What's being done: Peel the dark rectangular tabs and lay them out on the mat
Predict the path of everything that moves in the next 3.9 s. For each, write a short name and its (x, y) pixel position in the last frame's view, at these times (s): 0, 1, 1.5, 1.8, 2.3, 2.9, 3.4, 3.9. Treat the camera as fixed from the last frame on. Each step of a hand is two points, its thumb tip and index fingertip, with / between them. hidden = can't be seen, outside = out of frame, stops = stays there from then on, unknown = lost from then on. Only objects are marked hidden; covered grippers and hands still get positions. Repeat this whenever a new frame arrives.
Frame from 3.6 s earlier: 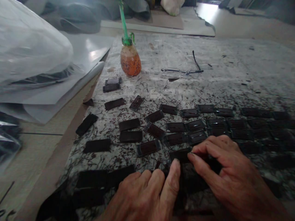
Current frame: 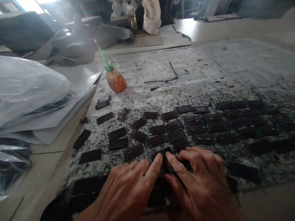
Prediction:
dark rectangular tab: (163, 155) (160, 158) (159, 160) (159, 162) (160, 159) stops
dark rectangular tab: hidden hidden hidden hidden hidden (190, 205) outside (186, 182)
stack of dark tabs: hidden hidden hidden hidden hidden (155, 211) (152, 212) (159, 188)
left hand: (147, 174)/(163, 158) (141, 185)/(158, 165) (133, 183)/(150, 174) (151, 203)/(160, 166) (168, 219)/(177, 175) outside/(179, 211) outside (174, 185)/(177, 192)
right hand: (170, 172)/(167, 156) (166, 177)/(164, 157) (170, 176)/(166, 160) (173, 207)/(166, 195) outside (192, 204)/(194, 217) (200, 217)/outside (197, 185)/(196, 190)

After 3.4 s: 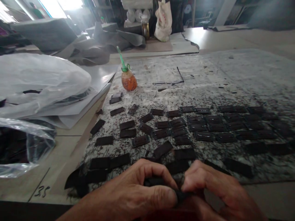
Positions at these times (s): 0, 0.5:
dark rectangular tab: (182, 195) (184, 166)
stack of dark tabs: (154, 182) (161, 169)
left hand: (170, 197)/(174, 194) (174, 167)/(176, 173)
right hand: (193, 191)/(188, 202) (193, 169)/(192, 173)

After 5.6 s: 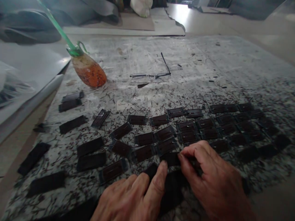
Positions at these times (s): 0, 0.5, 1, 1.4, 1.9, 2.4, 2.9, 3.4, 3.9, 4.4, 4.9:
dark rectangular tab: (171, 160) (171, 159) (168, 160) (170, 159) (169, 160) (170, 158) (173, 168) (154, 188) (149, 184) (143, 197) (143, 195)
stack of dark tabs: hidden hidden hidden hidden hidden (137, 190) (133, 183) (111, 206) (113, 200) (90, 209) (114, 209)
right hand: (186, 154)/(183, 159) (196, 179)/(180, 166) (188, 181)/(175, 167) (194, 177)/(177, 167) (182, 161)/(174, 156) (179, 160)/(173, 156) (183, 164)/(176, 170) (152, 203)/(150, 184) (148, 190)/(146, 201) (164, 190)/(152, 188) (144, 204)/(153, 193)

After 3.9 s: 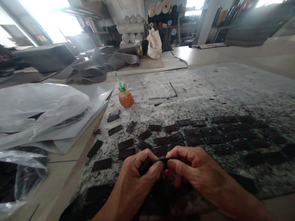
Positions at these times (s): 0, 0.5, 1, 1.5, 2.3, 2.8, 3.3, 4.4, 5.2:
dark rectangular tab: (166, 161) (163, 158) (163, 166) (165, 170) (166, 165) (166, 162) (167, 164) (169, 166) (165, 167)
stack of dark tabs: (146, 166) (138, 162) (146, 172) (151, 176) (149, 171) (144, 167) (149, 173) (152, 173) (147, 174)
left hand: (160, 160)/(159, 172) (155, 154)/(150, 166) (165, 172)/(165, 172) (173, 181)/(173, 184) (164, 166)/(161, 178) (161, 161)/(158, 173) (173, 173)/(169, 174) (168, 169)/(167, 185) (166, 167)/(160, 186)
right hand: (166, 163)/(165, 172) (174, 148)/(168, 158) (164, 163)/(169, 168) (167, 166)/(170, 172) (166, 163)/(167, 170) (186, 143)/(167, 160) (167, 162)/(170, 168) (164, 169)/(170, 173) (166, 169)/(168, 176)

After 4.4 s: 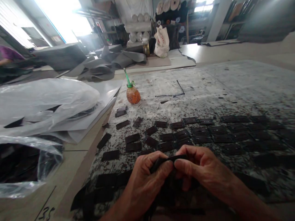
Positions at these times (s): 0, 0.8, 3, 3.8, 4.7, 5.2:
dark rectangular tab: (175, 159) (168, 160) hidden hidden (209, 202) (209, 202)
stack of dark tabs: (158, 165) (153, 165) hidden hidden (188, 183) (178, 192)
left hand: (174, 162)/(172, 177) (172, 160)/(166, 178) unknown
right hand: (170, 161)/(176, 166) (173, 162)/(174, 169) (226, 168)/(206, 169) (277, 183)/(262, 171) unknown

